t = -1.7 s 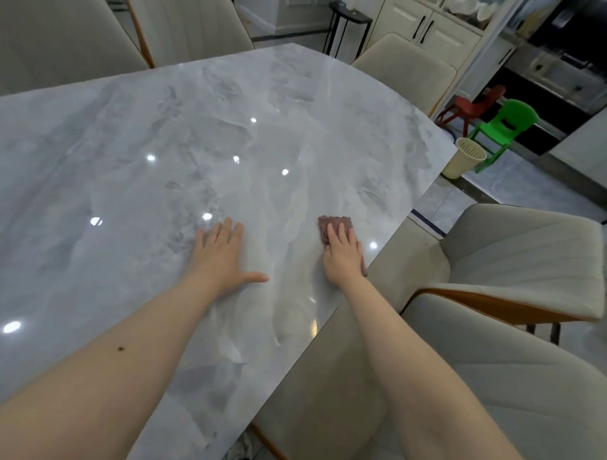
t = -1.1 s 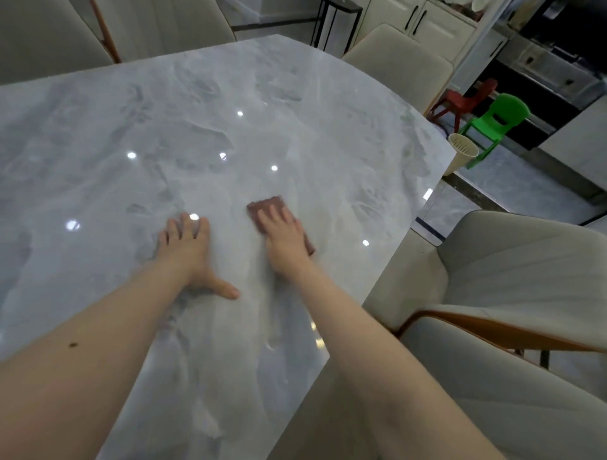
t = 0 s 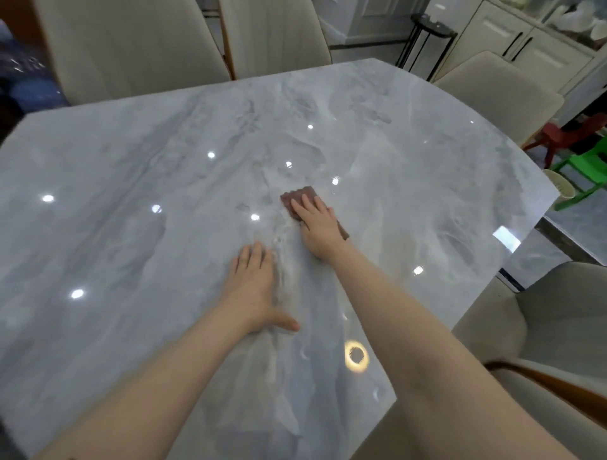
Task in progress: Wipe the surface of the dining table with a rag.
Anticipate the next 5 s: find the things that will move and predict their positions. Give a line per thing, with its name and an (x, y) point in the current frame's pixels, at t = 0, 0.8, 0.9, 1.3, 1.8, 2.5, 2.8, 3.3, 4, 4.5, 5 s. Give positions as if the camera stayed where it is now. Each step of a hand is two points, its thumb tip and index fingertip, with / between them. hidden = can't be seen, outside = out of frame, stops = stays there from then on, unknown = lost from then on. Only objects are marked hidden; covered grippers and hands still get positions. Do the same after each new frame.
mauve rag: (303, 204) (308, 372) (334, 368) (269, 416) (233, 382) outside outside hidden hidden hidden hidden
left hand: (300, 321)/(267, 241) (273, 434)/(252, 333) (264, 446)/(247, 345) outside/(213, 377) outside/(127, 410) outside outside unknown
right hand: (304, 220)/(296, 196) (326, 407)/(300, 372) (359, 400)/(336, 365) outside/(258, 418) (224, 415)/(216, 369) outside outside unknown

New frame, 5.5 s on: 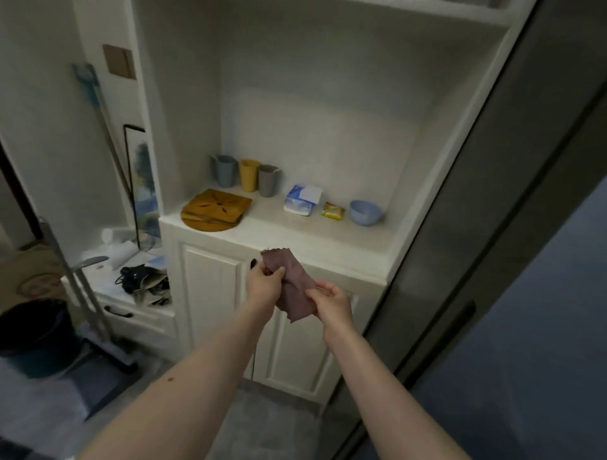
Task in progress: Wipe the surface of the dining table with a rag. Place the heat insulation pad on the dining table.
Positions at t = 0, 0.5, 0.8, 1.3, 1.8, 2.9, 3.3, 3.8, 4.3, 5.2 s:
mauve rag: (291, 284) (348, 243) (368, 245) (370, 252) (370, 252) (370, 252) (370, 252) (370, 252) (370, 252) hidden
square wooden pad with petal cutouts: (217, 206) (217, 206) (217, 206) (217, 206) (217, 206) (220, 206) (222, 208) (229, 215) (197, 234) outside
yellow square pad with mesh center: hidden (206, 217) (206, 217) (206, 217) (206, 217) (213, 225) (213, 226) (213, 235) (183, 266) outside
round wooden smiley pad: (209, 224) (209, 224) (209, 224) (209, 224) (209, 224) (217, 235) (220, 237) (227, 248) (204, 277) outside
left hand: (282, 272)/(281, 267) (340, 227)/(339, 229) (362, 230)/(361, 233) (340, 229)/(333, 229) (264, 220)/(256, 221) (204, 203)/(185, 200) (201, 205)/(191, 210) (201, 200)/(194, 216) (160, 223)/(160, 240) outside
right hand: (307, 292)/(312, 284) (356, 248)/(363, 242) (375, 249)/(377, 243) (351, 244)/(353, 238) (287, 233)/(286, 227) (220, 206)/(232, 212) (225, 207)/(235, 211) (239, 217)/(252, 217) (216, 235)/(223, 229) outside

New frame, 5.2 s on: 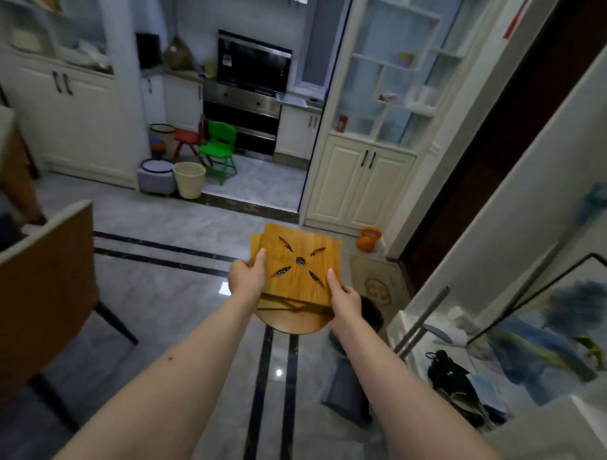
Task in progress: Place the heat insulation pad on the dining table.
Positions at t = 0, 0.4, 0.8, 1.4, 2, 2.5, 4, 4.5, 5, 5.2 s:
square wooden pad with petal cutouts: (301, 262) (207, 227) (167, 189) (78, 177) outside outside outside outside stops
yellow square pad with mesh center: (273, 304) (189, 272) (156, 234) (75, 220) outside outside outside outside outside outside
round wooden smiley pad: (294, 321) (215, 282) (180, 239) (104, 222) (7, 213) outside outside outside outside outside
left hand: (261, 247)/(260, 262) (162, 221)/(162, 239) (112, 192)/(124, 205) (22, 186)/(30, 202) outside outside outside outside outside outside
right hand: (327, 272)/(332, 282) (236, 230)/(249, 237) (194, 186)/(197, 195) (109, 167)/(109, 173) outside outside outside outside outside outside

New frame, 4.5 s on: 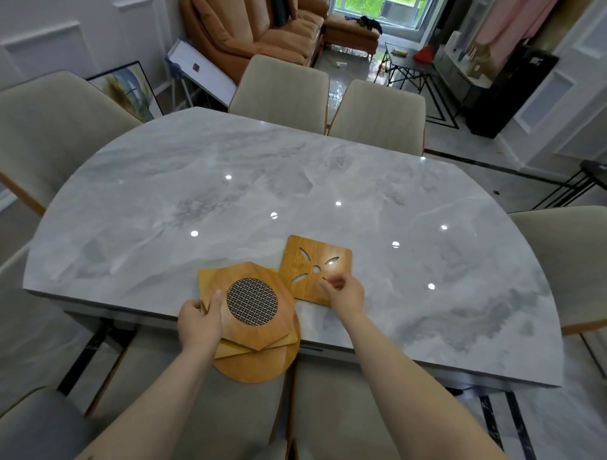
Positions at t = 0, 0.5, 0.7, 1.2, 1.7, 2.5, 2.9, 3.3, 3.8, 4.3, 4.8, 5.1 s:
octagonal wooden pad with mesh center: (252, 302) (330, 333) (397, 368) outside outside outside outside outside (575, 220) (522, 230) (507, 237) (512, 237)
yellow square pad with mesh center: (230, 347) (297, 371) (349, 399) outside outside outside outside outside (536, 255) (536, 291) (524, 282) (526, 275)
round wooden smiley pad: (257, 364) (324, 398) (378, 434) outside outside outside outside outside (556, 282) (552, 300) (541, 290) (544, 284)
left hand: (217, 288)/(213, 304) (291, 304)/(287, 319) (350, 326)/(342, 340) outside outside outside outside outside/(602, 253) (535, 269)/(530, 276) (557, 324)/(555, 321) (542, 312)/(543, 310) (539, 306)/(549, 302)
right hand: (321, 279)/(329, 281) (350, 336)/(374, 337) (415, 374)/(432, 378) outside outside outside outside outside (549, 208)/(534, 216) (497, 217)/(488, 228) (487, 235)/(477, 233) (492, 236)/(481, 227)

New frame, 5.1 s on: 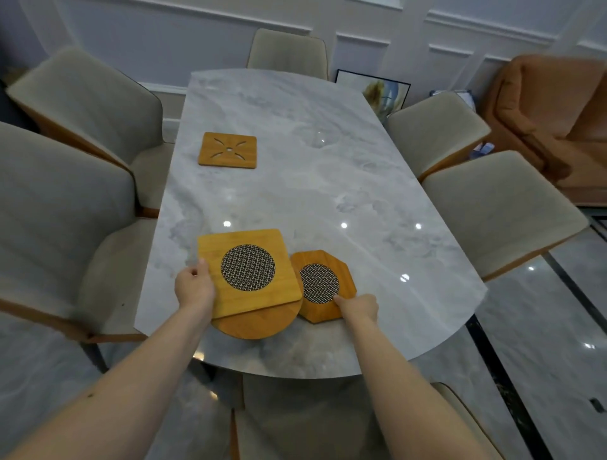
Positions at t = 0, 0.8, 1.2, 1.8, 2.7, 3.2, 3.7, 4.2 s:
yellow square pad with mesh center: (248, 268) (253, 277) (297, 295) outside outside outside outside outside
round wooden smiley pad: (258, 322) (262, 332) (296, 346) outside outside outside outside outside
left hand: (198, 257)/(208, 278) (208, 260)/(218, 279) (255, 264)/(263, 281) (503, 342)/(501, 363) outside outside outside (591, 126)/(603, 134)
right hand: (336, 295)/(359, 300) (332, 305)/(348, 310) (360, 288)/(352, 298) (602, 412)/outside outside outside outside outside

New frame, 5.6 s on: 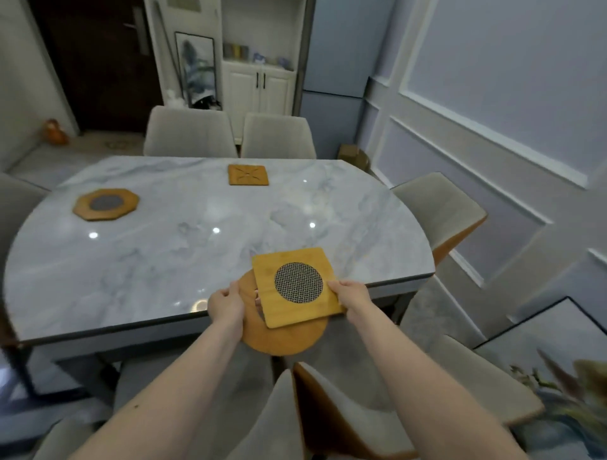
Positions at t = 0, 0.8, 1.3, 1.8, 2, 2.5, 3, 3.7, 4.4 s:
yellow square pad with mesh center: (299, 284) (287, 263) (272, 255) (271, 257) (271, 253) (271, 253) (271, 253) hidden hidden
round wooden smiley pad: (277, 332) (226, 291) (219, 292) (223, 287) (229, 285) (274, 279) (386, 301) outside (572, 247)
left hand: (230, 281)/(241, 293) (177, 287)/(185, 297) (172, 287)/(178, 299) (176, 283)/(186, 291) (182, 280)/(193, 288) (230, 270)/(238, 277) (341, 278)/(353, 290) (571, 310)/(569, 321) (543, 225)/(540, 234)
right hand: (329, 283)/(330, 287) (309, 260)/(306, 270) (293, 254)/(294, 263) (290, 256)/(298, 258) (286, 256)/(291, 255) (300, 260)/(296, 270) (420, 290)/(414, 307) outside (603, 243)/(592, 251)

